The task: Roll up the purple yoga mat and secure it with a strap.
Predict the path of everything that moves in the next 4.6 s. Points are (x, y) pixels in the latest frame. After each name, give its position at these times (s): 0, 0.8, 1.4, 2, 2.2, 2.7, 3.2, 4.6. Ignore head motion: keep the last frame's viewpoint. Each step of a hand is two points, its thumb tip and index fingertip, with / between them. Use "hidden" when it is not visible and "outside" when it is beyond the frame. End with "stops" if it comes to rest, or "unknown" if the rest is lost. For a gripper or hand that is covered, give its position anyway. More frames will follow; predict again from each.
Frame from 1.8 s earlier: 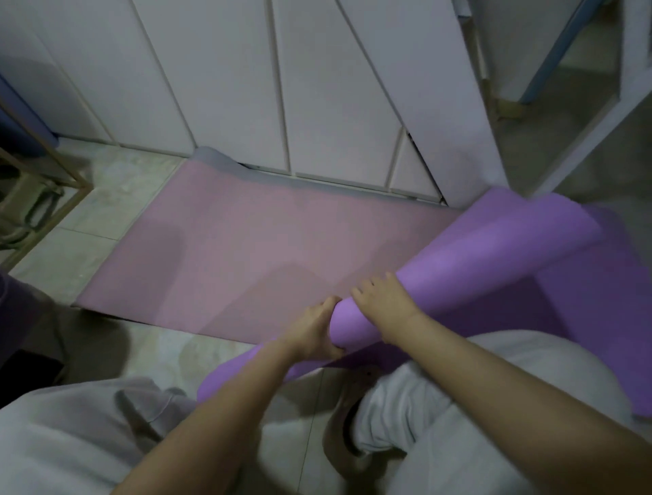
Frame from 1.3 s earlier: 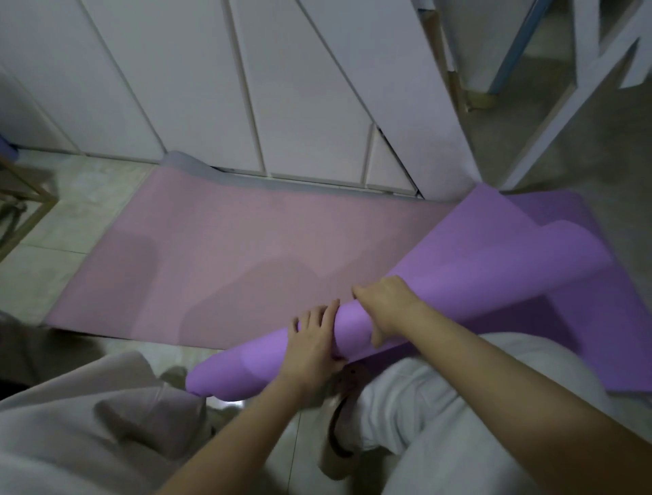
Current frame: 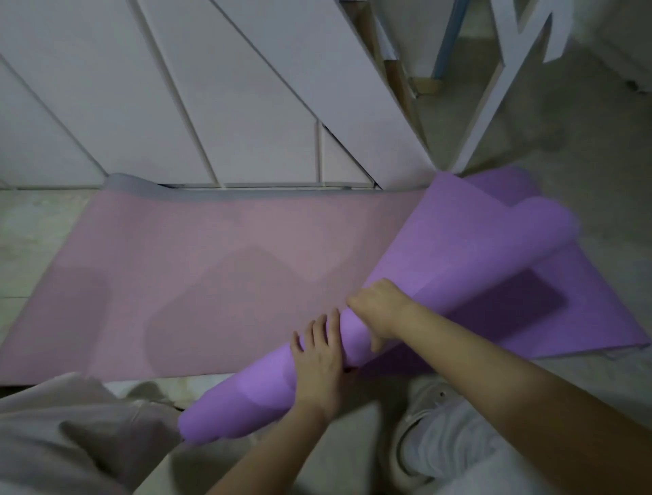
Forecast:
purple yoga mat: (428, 286) (458, 290) (446, 295) (447, 300) (451, 293) (452, 258) (393, 221) (367, 265)
left hand: (363, 391)/(333, 321) (402, 374)/(388, 317) (371, 325)/(363, 307) (385, 329)/(366, 315) (391, 326)/(371, 316) (367, 291)/(369, 279) (273, 254)/(271, 236) (304, 370)/(297, 312)
right hand: (370, 335)/(355, 299) (433, 350)/(408, 305) (446, 333)/(421, 313) (456, 350)/(439, 333) (452, 335)/(442, 331) (436, 326)/(418, 303) (362, 305)/(343, 274) (339, 334)/(330, 290)

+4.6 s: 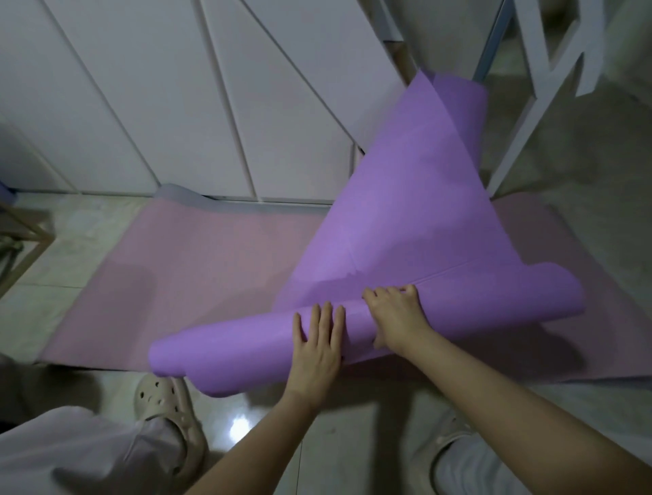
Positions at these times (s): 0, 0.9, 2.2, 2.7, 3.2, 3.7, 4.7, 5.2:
purple yoga mat: (402, 270) (420, 270) (458, 299) (465, 307) (468, 320) (474, 328) (506, 338) (520, 347)
left hand: (337, 367)/(334, 311) (347, 351)/(352, 292) (382, 395)/(379, 320) (360, 373)/(374, 313) (360, 408)/(380, 345) (385, 392)/(397, 325) (384, 437)/(394, 353) (393, 384)/(408, 315)
right hand: (373, 334)/(366, 292) (384, 349)/(359, 282) (406, 383)/(390, 315) (411, 376)/(414, 311) (390, 389)/(403, 339) (426, 387)/(410, 318) (414, 390)/(415, 336) (444, 386)/(428, 314)

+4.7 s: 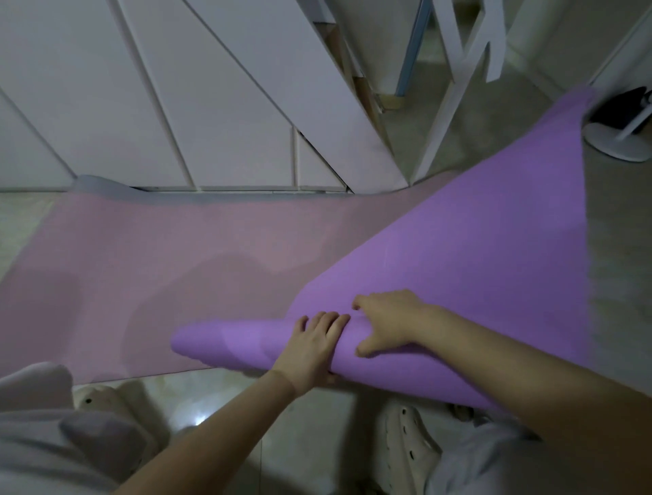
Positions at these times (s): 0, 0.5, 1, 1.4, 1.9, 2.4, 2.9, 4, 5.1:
purple yoga mat: (433, 296) (444, 302) (437, 281) (428, 286) (409, 312) (351, 339) (289, 323) (298, 250) (316, 230)
left hand: (336, 400)/(340, 323) (341, 352)/(351, 287) (322, 341)/(322, 269) (295, 333)/(329, 267) (272, 311)/(328, 269) (297, 290)/(277, 281) (286, 253)/(274, 257) (310, 279)/(286, 244) (323, 264)/(300, 218)
right hand: (358, 352)/(357, 304) (384, 345)/(367, 283) (359, 322)/(367, 266) (339, 313)/(360, 267) (316, 325)/(356, 285) (307, 292)/(343, 268) (273, 275)/(283, 281) (292, 260)/(302, 257) (313, 244)/(314, 225)

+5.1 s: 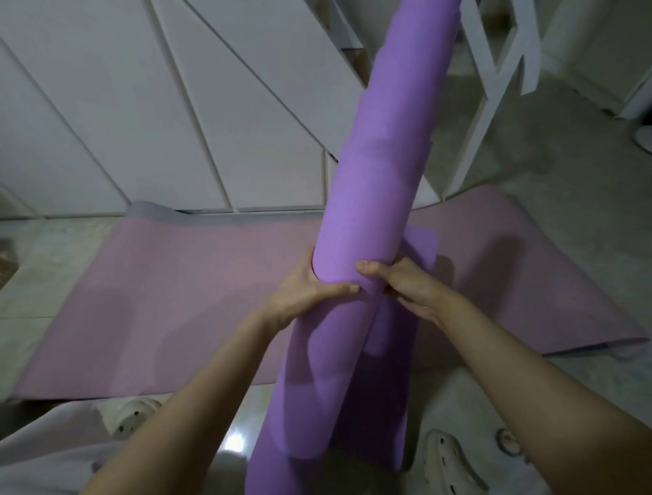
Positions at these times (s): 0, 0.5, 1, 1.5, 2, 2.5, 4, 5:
purple yoga mat: (351, 255) (361, 273) (338, 265) (320, 264) (285, 254) (256, 173) (260, 184) (272, 174)
left hand: (360, 290)/(335, 243) (366, 307)/(331, 252) (343, 298)/(333, 234) (340, 287)/(299, 239) (293, 272)/(279, 207) (280, 216)/(227, 173) (288, 223)/(236, 169) (225, 160)/(224, 159)
right hand: (349, 270)/(349, 250) (350, 241)/(377, 224) (337, 284)/(340, 245) (301, 241)/(346, 203) (283, 247)/(290, 193) (222, 188)/(266, 130) (232, 198)/(290, 148) (265, 182)/(291, 117)

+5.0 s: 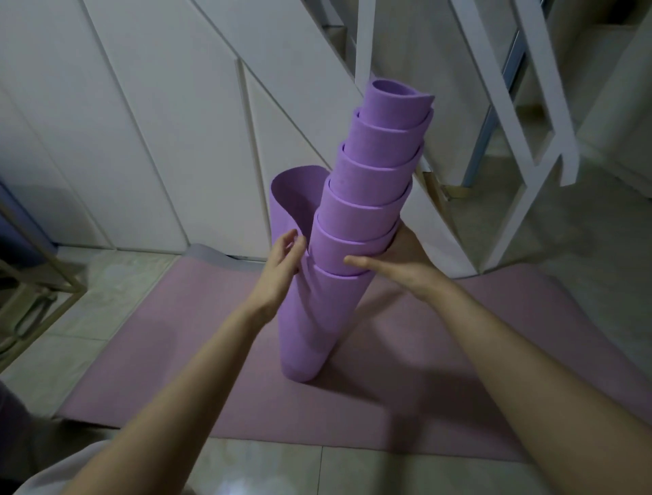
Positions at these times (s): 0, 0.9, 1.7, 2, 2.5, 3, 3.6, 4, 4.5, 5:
purple yoga mat: (341, 250) (288, 228) (320, 281) (320, 260) (332, 225) (340, 233) (322, 274) (321, 285) (320, 291) (319, 295)
left hand: (308, 237)/(299, 231) (300, 249)/(276, 221) (327, 297)/(290, 269) (328, 290)/(300, 249) (341, 290)/(304, 235) (342, 268)/(323, 228) (299, 232)/(292, 230) (300, 224)/(295, 231) (310, 214)/(294, 232) (292, 232)/(282, 241)
right hand: (341, 260)/(362, 208) (312, 309)/(339, 244) (320, 327)/(343, 283) (325, 319)/(329, 273) (345, 291)/(341, 253) (383, 179)/(353, 188) (348, 245)/(343, 222) (351, 225)/(337, 223) (354, 220)/(340, 226) (346, 237)/(344, 221)

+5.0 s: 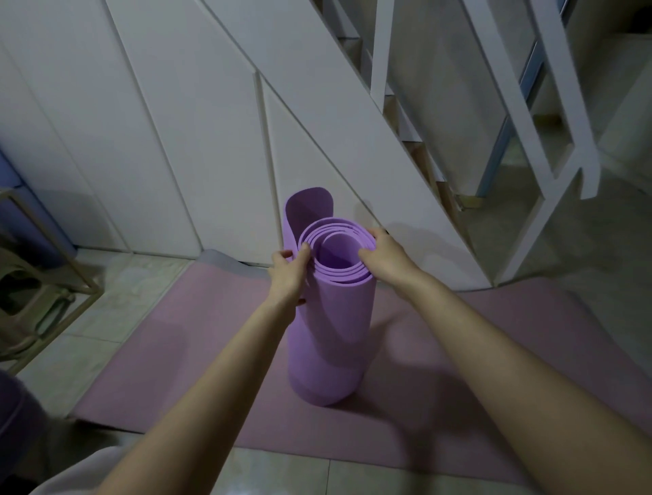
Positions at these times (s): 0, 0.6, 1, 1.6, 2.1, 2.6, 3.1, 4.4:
purple yoga mat: (331, 308) (339, 313) (350, 321) (357, 321) (376, 323) (374, 321) (375, 319) (337, 324)
left hand: (306, 244)/(295, 252) (296, 260)/(310, 268) (330, 272)/(325, 261) (281, 271)/(311, 267) (349, 244)/(333, 240) (325, 255)/(341, 262) (380, 255)/(362, 250) (291, 248)/(293, 235)
right hand: (360, 250)/(358, 234) (379, 251)/(363, 216) (383, 251)/(367, 223) (407, 245)/(421, 234) (417, 256)/(427, 247) (406, 266)/(393, 244) (392, 256)/(379, 235) (392, 292)/(386, 297)

